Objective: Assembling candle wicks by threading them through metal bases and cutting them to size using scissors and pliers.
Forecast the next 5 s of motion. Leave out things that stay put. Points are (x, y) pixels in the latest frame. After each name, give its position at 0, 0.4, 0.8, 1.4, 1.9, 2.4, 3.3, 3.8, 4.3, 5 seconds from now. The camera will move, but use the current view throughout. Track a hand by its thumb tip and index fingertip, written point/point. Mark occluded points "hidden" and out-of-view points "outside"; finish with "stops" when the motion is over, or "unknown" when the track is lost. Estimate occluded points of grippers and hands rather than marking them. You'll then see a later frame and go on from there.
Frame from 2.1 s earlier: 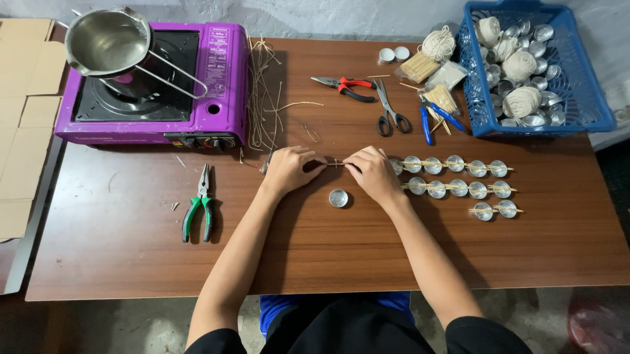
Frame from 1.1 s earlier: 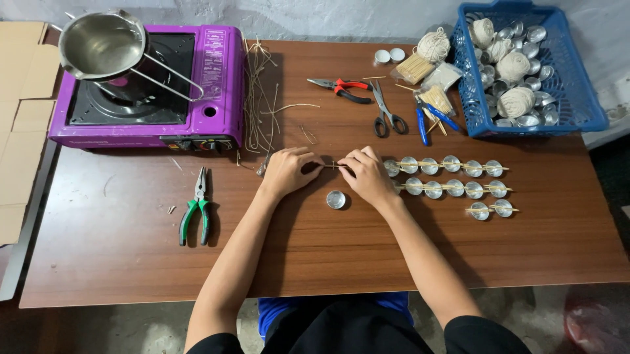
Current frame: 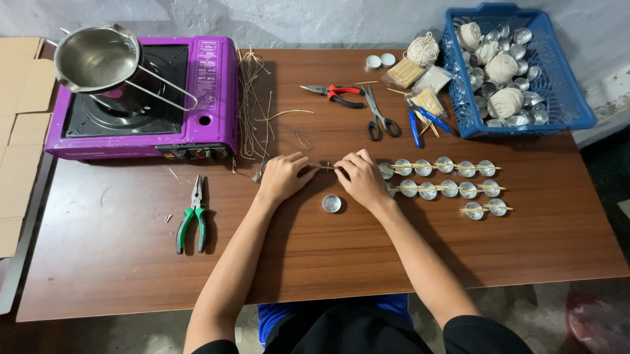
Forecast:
small aluminium tealight cup: (332, 204) (332, 204) (332, 204) (332, 204) (332, 204) (332, 204) (347, 205) (442, 213) (452, 215) (453, 213)
wooden stick holder with wick: (328, 167) (329, 167) (333, 184) (331, 201) (331, 202) (331, 203) (346, 205) (439, 213) (449, 215) (451, 213)
left hand: (315, 171)/(306, 169) (319, 170)/(317, 167) (321, 187)/(323, 181) (319, 206)/(319, 199) (318, 210)/(319, 202) (318, 211)/(317, 200) (317, 203)/(317, 193) (333, 195)/(336, 190) (336, 188)/(338, 186) (331, 191)/(334, 188)
right hand: (337, 170)/(338, 167) (339, 170)/(338, 168) (341, 186)/(340, 186) (343, 202)/(340, 202) (344, 204)/(341, 202) (343, 206)/(341, 200) (346, 216)/(348, 194) (438, 226)/(441, 204) (450, 228)/(456, 209) (452, 225)/(453, 207)

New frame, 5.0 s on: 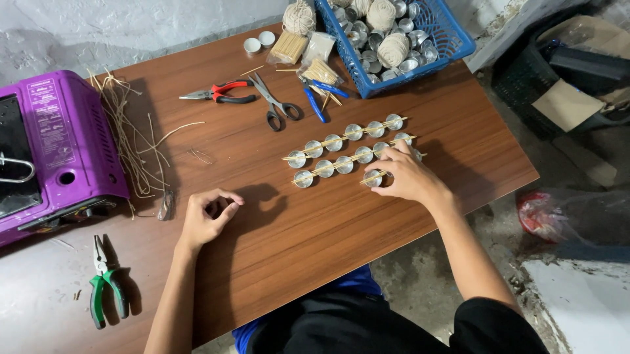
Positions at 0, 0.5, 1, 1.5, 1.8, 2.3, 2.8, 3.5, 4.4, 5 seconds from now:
small aluminium tealight cup: hidden hidden hidden hidden hidden (429, 45) (425, 43) (363, 49) (243, 232) (248, 233)
left hand: (238, 205)/(242, 200) (240, 205)/(242, 200) (244, 166)/(249, 172) (252, 140)/(259, 151) (256, 141)/(262, 150) (257, 142)/(262, 149) (257, 141)/(262, 152) (217, 139)/(226, 147) (199, 161)/(183, 165) (186, 165)/(182, 167)
right hand: (374, 192)/(370, 174) (376, 193)/(372, 171) (411, 103)/(414, 97) (424, 55)/(430, 49) (419, 59)/(431, 51) (424, 46)/(425, 43) (427, 43)/(429, 39) (363, 48)/(354, 32) (237, 237)/(232, 205) (235, 208)/(229, 187)

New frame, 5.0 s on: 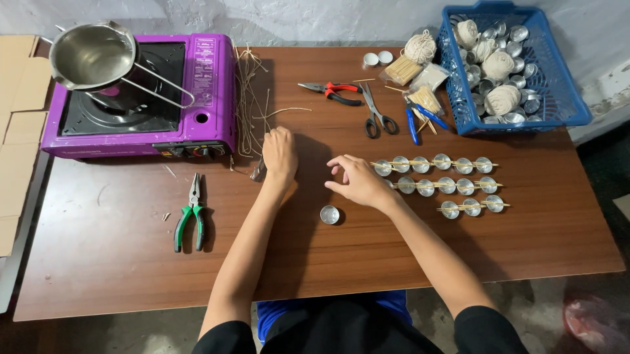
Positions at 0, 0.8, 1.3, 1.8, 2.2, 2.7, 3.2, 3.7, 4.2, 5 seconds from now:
thin copper wire: hidden hidden (320, 129) (344, 138) (345, 137) (345, 135) (356, 127) (344, 125) (326, 120) hidden
left hand: (287, 138)/(283, 139) (284, 132)/(279, 126) (328, 130)/(324, 126) (344, 140)/(349, 132) (347, 136)/(347, 133) (346, 132)/(347, 131) (357, 143)/(352, 130) (339, 128)/(336, 122) (326, 121)/(327, 116) (293, 133)/(290, 125)
right hand: (331, 186)/(330, 167) (333, 184)/(332, 168) (331, 162)/(336, 144) (344, 145)/(347, 138) (347, 144)/(349, 130) (346, 144)/(351, 128) (363, 138)/(366, 135) (349, 158)/(358, 135) (402, 133)/(429, 117) (408, 125)/(419, 116)

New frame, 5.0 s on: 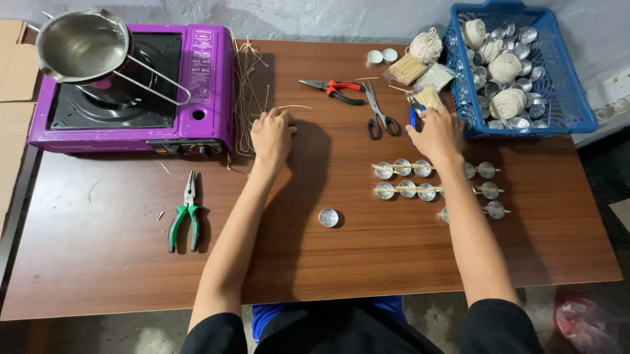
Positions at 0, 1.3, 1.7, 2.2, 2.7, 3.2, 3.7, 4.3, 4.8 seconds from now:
thin copper wire: hidden (345, 124) (338, 121) (339, 115) (338, 116) (338, 115) (338, 116) (339, 116) (327, 115)
blue-handled wire cutters: (415, 111) (415, 111) (417, 116) (425, 106) (364, 139) (359, 140) (353, 140) (353, 134) (356, 140)
left hand: (293, 132)/(289, 123) (343, 135)/(343, 125) (341, 130)/(334, 119) (339, 121)/(338, 111) (338, 123)/(337, 107) (338, 124)/(338, 110) (339, 124)/(337, 111) (342, 125)/(337, 112) (332, 123)/(326, 110)
right hand: (411, 127)/(423, 118) (349, 120)/(353, 110) (407, 131)/(433, 114) (417, 116)/(431, 115) (367, 129)/(345, 143) (358, 132)/(343, 147) (353, 132)/(344, 152) stops

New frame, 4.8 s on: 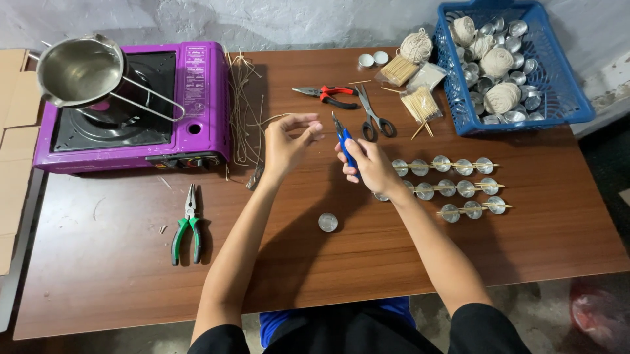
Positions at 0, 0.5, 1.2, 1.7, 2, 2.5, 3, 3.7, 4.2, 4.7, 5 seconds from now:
blue-handled wire cutters: (346, 144) (346, 177) (340, 173) (417, 99) (417, 99) (406, 103) (410, 106) stops
left hand: (324, 128)/(318, 116) (296, 139)/(293, 135) (301, 173)/(305, 158) (331, 174)/(327, 165) (324, 171)/(325, 163) (336, 173)/(333, 167) (328, 172)/(328, 166) (341, 170)/(337, 158) (332, 150)/(332, 144) (325, 142)/(323, 136) (324, 143)/(322, 137)
right hand: (344, 139)/(341, 157) (345, 183)/(354, 185) (342, 187)/(342, 163) (409, 112)/(428, 92) (411, 111)/(427, 96) (400, 113)/(417, 97) (366, 138)/(369, 140) (352, 177)/(356, 167) (404, 134)/(407, 136) (425, 133)/(422, 132) (433, 134)/(431, 128)

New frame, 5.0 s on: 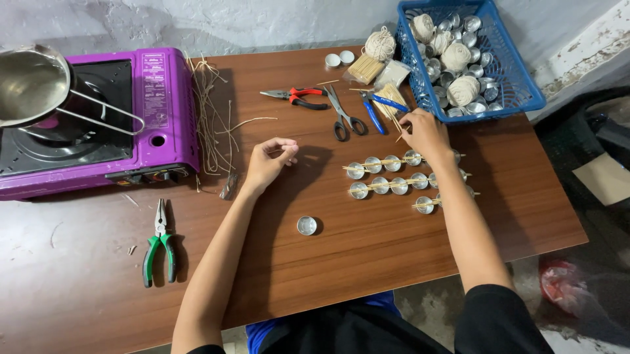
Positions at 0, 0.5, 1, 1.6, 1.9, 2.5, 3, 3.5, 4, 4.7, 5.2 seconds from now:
pair of short wooden sticks: hidden (396, 122) (396, 122) (396, 121) (397, 123) (398, 125) (399, 126) (335, 148) (310, 169) (302, 168) (308, 169)
left hand: (297, 148)/(295, 143) (297, 148)/(295, 142) (297, 148)/(295, 142) (296, 148)/(294, 144) (296, 148)/(294, 143) (295, 148)/(293, 143) (295, 147)/(293, 141) (311, 146)/(308, 142) (305, 160)/(300, 156) (305, 168)/(299, 162) (310, 174)/(305, 164)
right hand: (403, 131)/(401, 127) (409, 134)/(409, 134) (408, 131)/(408, 131) (398, 129)/(400, 130) (400, 131)/(401, 134) (399, 138)/(403, 136) (401, 140)/(403, 136) (343, 162)/(341, 152) (312, 176)/(309, 170) (307, 175)/(305, 167) (313, 173)/(309, 165)

